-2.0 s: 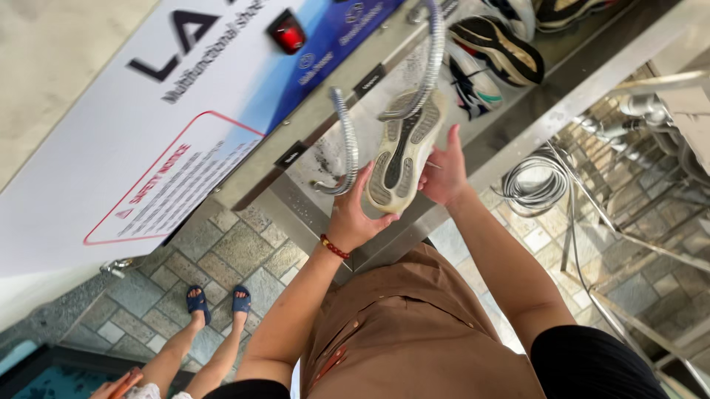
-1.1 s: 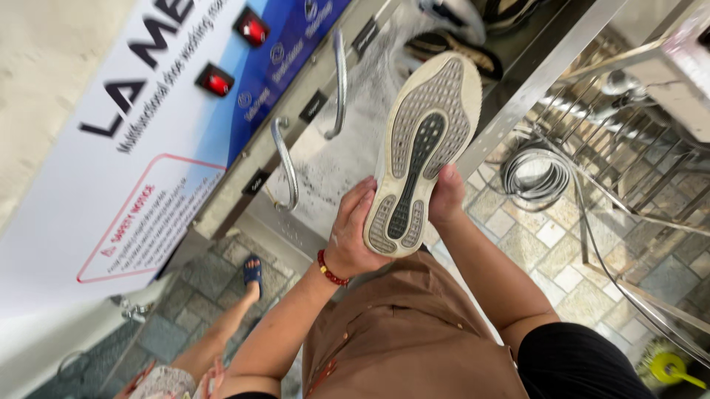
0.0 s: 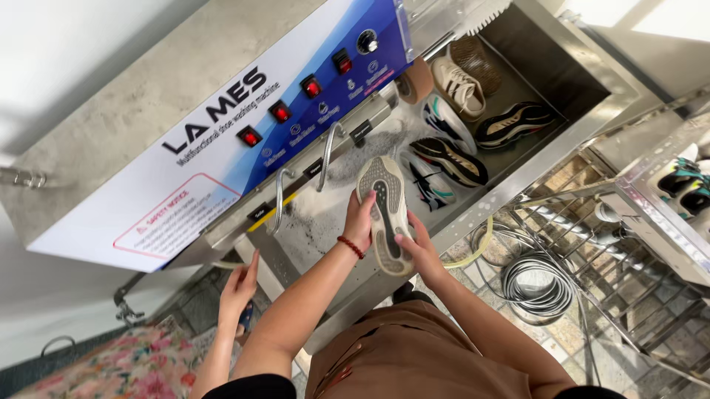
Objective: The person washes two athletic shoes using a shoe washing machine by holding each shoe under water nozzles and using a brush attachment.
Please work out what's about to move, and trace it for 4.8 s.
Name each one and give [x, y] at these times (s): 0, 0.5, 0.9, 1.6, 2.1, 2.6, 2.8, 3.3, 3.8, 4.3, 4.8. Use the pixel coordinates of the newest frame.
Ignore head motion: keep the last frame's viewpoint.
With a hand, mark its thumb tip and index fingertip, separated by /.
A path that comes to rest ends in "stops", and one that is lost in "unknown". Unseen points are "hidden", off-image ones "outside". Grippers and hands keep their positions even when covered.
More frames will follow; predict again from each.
white sneaker with grey-patterned cream sole: [385, 213] [385, 213] [388, 204] [373, 159] [376, 163] [376, 162] [385, 159] [389, 153] [390, 147] [376, 164] [378, 157]
left hand: [372, 191]/[372, 181] [359, 194]/[378, 191] [363, 179]/[384, 183] [354, 152]/[363, 152] [354, 155]/[365, 153] [357, 158]/[368, 158] [364, 157]/[377, 159] [384, 155]/[381, 153] [380, 150]/[384, 144] [384, 166]/[370, 159] [356, 149]/[366, 146]
right hand: [399, 236]/[406, 213] [399, 246]/[400, 217] [401, 222]/[398, 201] [381, 148]/[375, 138] [383, 153]/[379, 137] [385, 159]/[385, 141] [387, 172]/[392, 147] [389, 171]/[390, 149] [370, 187]/[383, 156] [381, 186]/[386, 159] [384, 153]/[382, 141]

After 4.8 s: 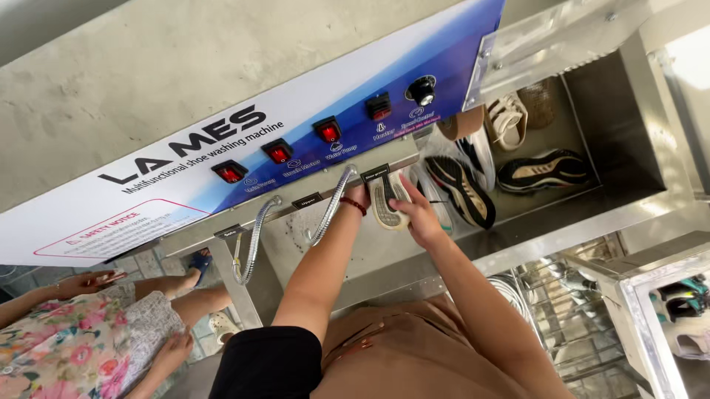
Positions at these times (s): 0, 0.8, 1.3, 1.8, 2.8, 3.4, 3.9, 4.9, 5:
white sneaker with grey-patterned cream sole: [386, 191] [382, 196] [376, 199] [386, 207] [417, 218] [412, 237] [391, 230] [377, 208] [377, 207]
left hand: [363, 165]/[376, 162] [356, 169]/[369, 166] [345, 166]/[365, 162] [355, 178]/[368, 174] [401, 226]/[394, 180] [390, 207]/[382, 181] [379, 270]/[367, 247] [342, 167]/[352, 162] [343, 165]/[351, 160]
right hand: [395, 204]/[397, 179] [392, 211]/[394, 183] [385, 204]/[389, 181] [398, 226]/[399, 196] [422, 277]/[427, 235] [450, 274]/[430, 239] [399, 217]/[406, 204] [392, 191]/[387, 170] [392, 192]/[387, 170]

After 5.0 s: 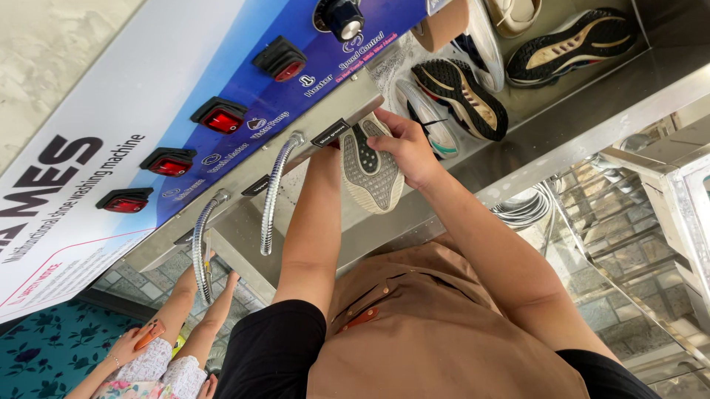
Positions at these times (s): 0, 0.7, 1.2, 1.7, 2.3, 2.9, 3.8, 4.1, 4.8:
white sneaker with grey-patterned cream sole: [365, 153] [372, 161] [379, 170] [374, 170] [360, 161] [350, 156] [359, 167] [358, 160] [377, 175]
left hand: [319, 103]/[329, 94] [322, 100]/[332, 92] [327, 108]/[336, 100] [319, 112]/[330, 105] [308, 111]/[322, 105] [301, 103]/[316, 98] [303, 103]/[321, 98] [303, 105]/[321, 101] [318, 119]/[336, 114]
right hand: [372, 144]/[363, 113] [388, 159]/[374, 122] [397, 173]/[383, 134] [385, 167]/[371, 132] [370, 152]/[355, 127] [361, 141]/[342, 122] [378, 163]/[359, 125] [375, 153]/[356, 122] [411, 194]/[390, 152]

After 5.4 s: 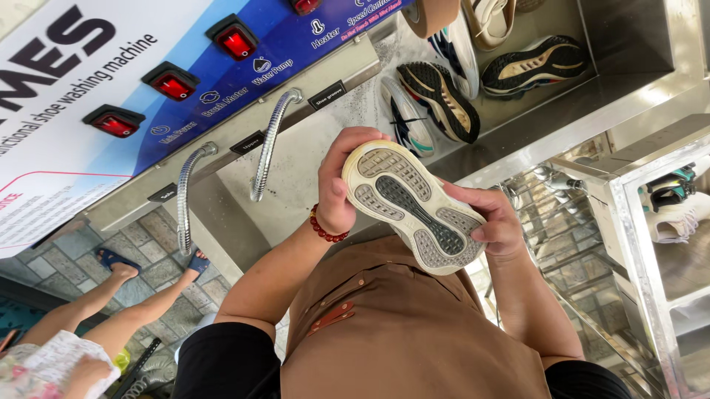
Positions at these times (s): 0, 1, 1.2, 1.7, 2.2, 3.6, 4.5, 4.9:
white sneaker with grey-patterned cream sole: [413, 207] [397, 206] [394, 250] [299, 213] [269, 199] [265, 156] [261, 178] [272, 199]
left hand: [337, 184]/[377, 139] [342, 203]/[349, 161] [345, 298]/[319, 242] [267, 247]/[246, 212] [266, 216]/[269, 193] [241, 110]/[259, 99] [219, 133]/[253, 123] [237, 174]/[267, 156]
right hand: [477, 236]/[448, 190] [452, 214]/[442, 181] [478, 231]/[470, 210] [351, 182]/[349, 171] [264, 178]/[270, 163] [247, 200]/[248, 202] [257, 164]/[259, 152] [289, 218]/[299, 207]

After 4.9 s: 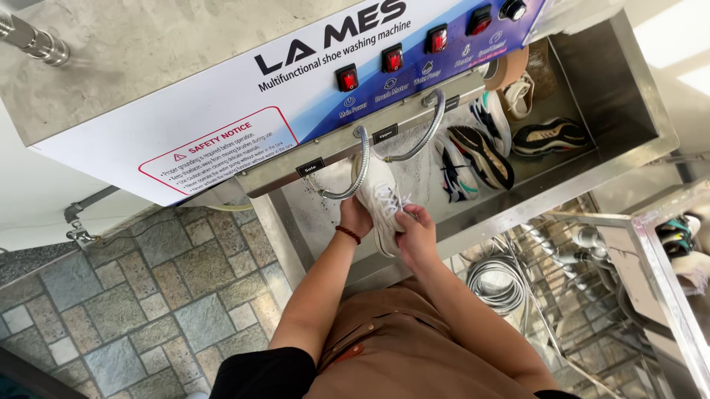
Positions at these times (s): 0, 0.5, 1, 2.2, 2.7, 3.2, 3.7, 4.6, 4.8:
white sneaker with grey-patterned cream sole: [380, 202] [403, 220] [390, 257] [382, 196] [389, 189] [396, 187] [403, 182] [408, 163] [400, 159]
left hand: [352, 181]/[372, 173] [384, 240]/[382, 184] [358, 296]/[390, 219] [339, 156]/[354, 155] [335, 153]/[349, 149] [342, 153]/[357, 150] [342, 148]/[355, 145] [340, 136]/[353, 128] [331, 131]/[345, 122]
right hand: [402, 211]/[409, 204] [458, 228]/[455, 228] [407, 246]/[388, 245] [384, 190]/[374, 181] [377, 181]/[374, 171] [375, 181]/[369, 170] [385, 177]/[379, 165] [394, 151]/[384, 142] [384, 145]/[373, 141]

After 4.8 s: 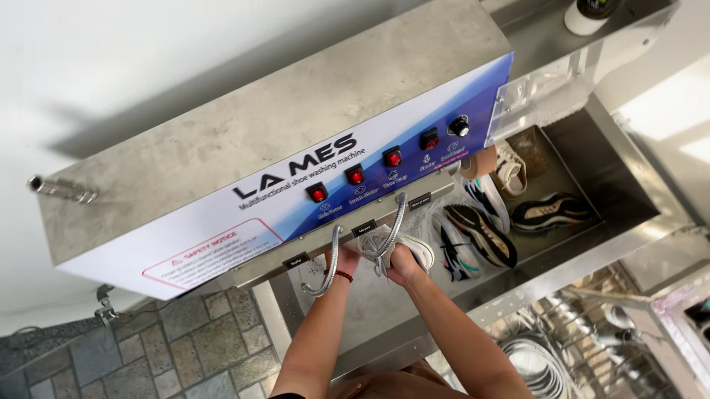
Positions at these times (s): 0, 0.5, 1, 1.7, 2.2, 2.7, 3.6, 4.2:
white sneaker with grey-patterned cream sole: [395, 250] [377, 249] [381, 268] [379, 265] [368, 268] [379, 281] [386, 270] [388, 279]
left hand: [332, 224]/[346, 215] [324, 235]/[335, 232] [327, 249]/[336, 243] [338, 229]/[351, 224] [334, 229]/[347, 225] [344, 248]/[362, 244] [346, 245]/[358, 243] [341, 250]/[358, 243]
right hand: [379, 238]/[370, 233] [372, 241]/[360, 235] [373, 258]/[362, 251] [383, 243]/[366, 238] [378, 232]/[365, 227] [386, 257]/[376, 251] [387, 244]/[374, 240] [394, 272]/[380, 266]

